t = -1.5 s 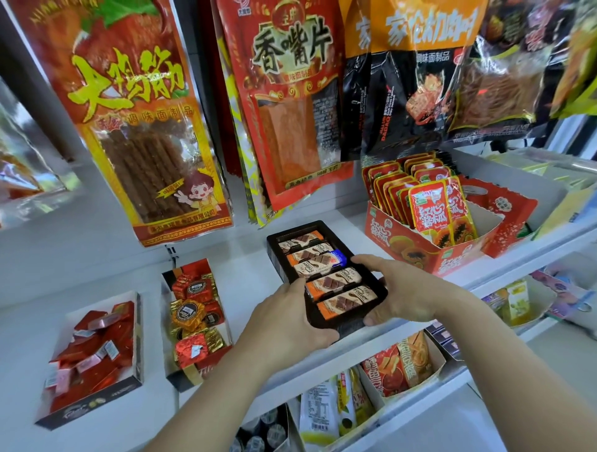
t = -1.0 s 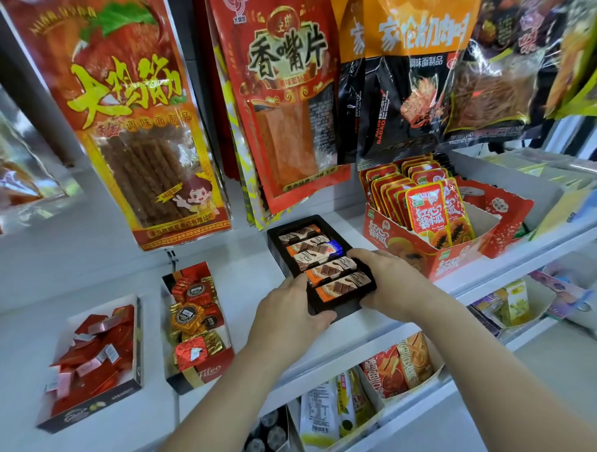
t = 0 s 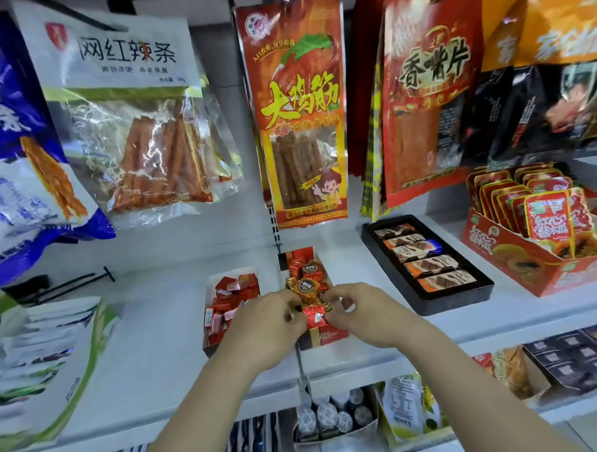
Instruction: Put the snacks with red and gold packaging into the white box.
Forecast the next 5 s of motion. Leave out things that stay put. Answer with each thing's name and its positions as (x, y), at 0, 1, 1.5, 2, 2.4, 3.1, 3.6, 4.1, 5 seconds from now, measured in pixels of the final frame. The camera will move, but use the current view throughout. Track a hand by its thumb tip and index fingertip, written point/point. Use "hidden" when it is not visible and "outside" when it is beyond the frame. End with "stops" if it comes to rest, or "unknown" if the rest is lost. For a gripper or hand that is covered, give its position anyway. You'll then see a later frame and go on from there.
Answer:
orange foil-wrapped chocolate: (307, 287) (307, 287) (308, 284) (312, 249) (307, 252) stops
red and gold wrapped chocolate: (315, 315) (285, 269) (290, 266) (293, 270) (295, 276) stops
gold foil-wrapped chocolate: (333, 313) (333, 313) (333, 313) (333, 313) (333, 313) (334, 316) (329, 305) (325, 294) (327, 291)
left hand: (306, 308)/(305, 296) (290, 271)/(281, 267) (294, 272)/(291, 263) (292, 276)/(290, 266) (291, 283)/(293, 271) (318, 312)/(302, 304) (308, 305)/(297, 313) (308, 307)/(297, 319) (306, 305)/(306, 308)
right hand: (324, 308)/(320, 290) (326, 303)/(327, 308) (301, 289)/(315, 278) (308, 251)/(317, 238) (319, 254)/(314, 248) (317, 311)/(330, 304) (324, 314)/(332, 289) (324, 285)/(324, 289) (329, 292)/(322, 282)

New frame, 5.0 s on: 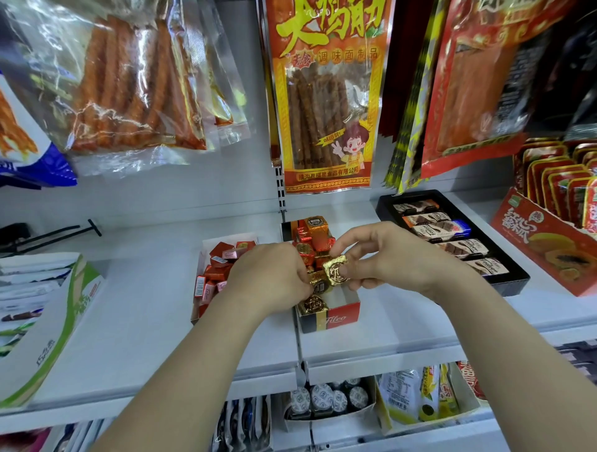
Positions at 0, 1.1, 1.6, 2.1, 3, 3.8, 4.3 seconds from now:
gold foil-wrapped chocolate: (337, 270) (335, 267) (337, 288) (334, 302) stops
gold foil-wrapped chocolate: (318, 280) (318, 280) (318, 280) (318, 280) (318, 282) (327, 251) (342, 260)
left hand: (311, 283)/(310, 286) (337, 280)/(335, 264) (300, 278)/(319, 288) (303, 288)/(326, 302) (314, 270)/(303, 291) (306, 247)/(309, 233) (312, 257)/(308, 223)
right hand: (339, 272)/(331, 260) (338, 284)/(325, 264) (339, 297)/(330, 274) (337, 294)/(328, 294) (318, 267)/(336, 289) (317, 274)/(318, 242) (329, 283)/(334, 250)

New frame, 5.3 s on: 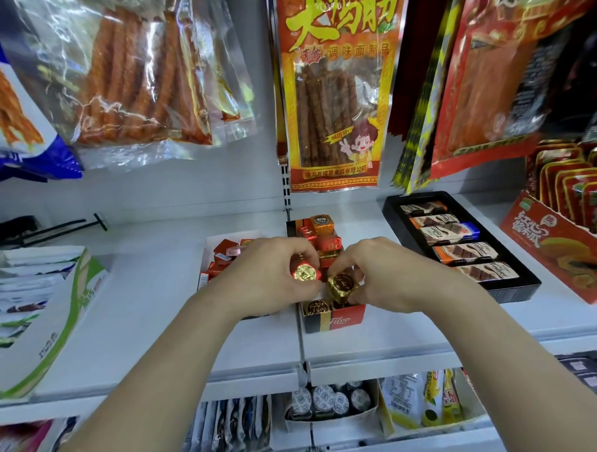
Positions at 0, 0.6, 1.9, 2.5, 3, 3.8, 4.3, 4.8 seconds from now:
red and gold wrapped chocolate: (304, 271) (313, 280) (337, 240) (348, 246) (348, 250) (335, 261) stops
gold foil-wrapped chocolate: (341, 285) (338, 287) (345, 297) stops
gold foil-wrapped chocolate: (309, 277) (309, 277) (309, 277) hidden hidden (316, 272) (321, 284) (320, 300)
left hand: (330, 287)/(324, 266) (328, 295)/(334, 283) (326, 257)/(332, 228) (330, 270)/(331, 248) (334, 262)/(330, 253) (313, 270)/(316, 256) (321, 279)/(316, 275) (324, 294)/(322, 300)
right hand: (342, 292)/(320, 265) (322, 303)/(329, 281) (343, 239)/(337, 231) (350, 242)/(355, 235) (353, 248)/(354, 240) (334, 258)/(326, 250) (331, 256)/(320, 247) (334, 256)/(331, 249)

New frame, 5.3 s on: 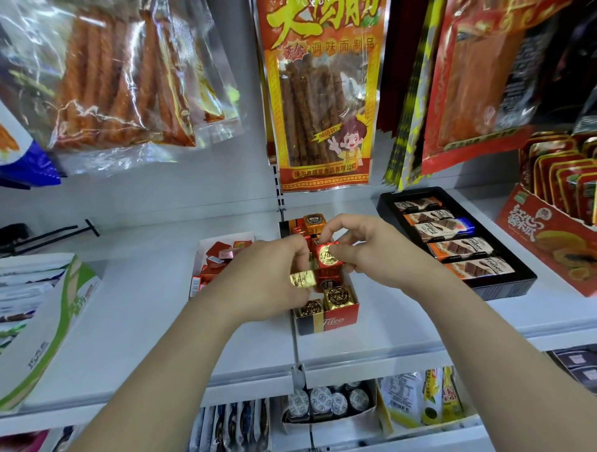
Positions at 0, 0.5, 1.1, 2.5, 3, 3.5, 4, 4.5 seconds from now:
red and gold wrapped chocolate: (327, 255) (334, 259) (338, 255) (340, 233) (337, 228) (345, 227) (349, 240) (350, 244)
gold foil-wrapped chocolate: (302, 279) (309, 304) stops
gold foil-wrapped chocolate: hidden hidden hidden (322, 269) (322, 269) (325, 265) (329, 268) (328, 281)
left hand: (313, 295)/(305, 273) (313, 301)/(317, 295) (320, 297)/(322, 287) (309, 216)/(300, 210) (319, 223)/(325, 212) (332, 267)/(339, 243) (340, 274)/(336, 259) (329, 277)/(328, 268)
right hand: (330, 246)/(322, 244) (335, 251)/(327, 248) (343, 247)/(331, 245) (334, 252)/(326, 222) (317, 239)/(318, 227) (332, 234)/(336, 233) (340, 245)/(343, 241) (343, 258)/(339, 252)

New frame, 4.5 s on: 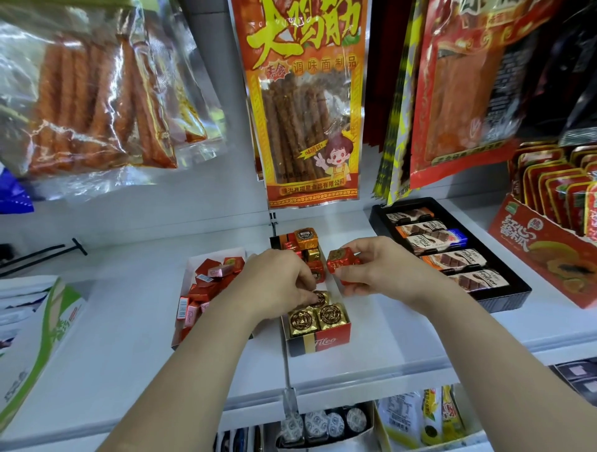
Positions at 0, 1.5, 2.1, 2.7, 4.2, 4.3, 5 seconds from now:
red and gold wrapped chocolate: (341, 260) (320, 253) (322, 249) (321, 252) (324, 245) (325, 250) (318, 251)
gold foil-wrapped chocolate: hidden (291, 270) (299, 295) (297, 296) (297, 304) stops
red and gold wrapped chocolate: hidden hidden (291, 253) (291, 253) (294, 257) (291, 247) (304, 255)
left hand: (321, 294)/(320, 284) (301, 278)/(296, 257) (305, 296)/(303, 287) (313, 300)/(296, 287) (310, 267)/(309, 240) (307, 258)/(304, 230) (315, 264)/(317, 237)
right hand: (334, 275)/(331, 268) (311, 271)/(311, 248) (314, 268)/(316, 248) (314, 270)/(315, 244) (320, 257)/(313, 248) (321, 265)/(315, 251) (308, 267)/(301, 235)

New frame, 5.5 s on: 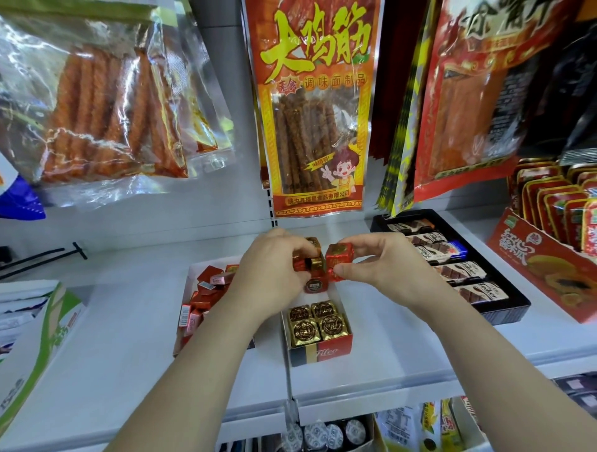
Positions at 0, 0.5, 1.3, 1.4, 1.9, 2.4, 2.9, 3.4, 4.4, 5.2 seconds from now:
red and gold wrapped chocolate: (340, 255) (343, 252) (307, 282) (309, 284) (318, 290) stops
red and gold wrapped chocolate: (299, 262) (315, 275) (301, 285) (299, 286) (289, 293) (296, 290) (299, 289) (297, 296) stops
red chocolate with black label: (315, 284) (302, 274) (281, 259) (281, 255) (286, 248) (320, 260) (327, 259) (326, 259) (343, 245) (340, 258)
left hand: (312, 269)/(319, 247) (323, 276)/(314, 262) (288, 256)/(286, 243) (286, 254)/(286, 241) (294, 247)/(289, 233) (302, 291)/(300, 280) (300, 273)/(297, 287) (298, 289)/(296, 287) (308, 259)/(297, 237) (310, 269)/(299, 253)
right hand: (333, 270)/(331, 252) (335, 265)/(338, 246) (300, 296)/(297, 264) (295, 297)/(297, 271) (312, 264)/(307, 240) (319, 262)/(315, 243) (327, 266)/(330, 249) (328, 264)/(317, 245) (326, 246)/(324, 244) (319, 263)/(315, 257)

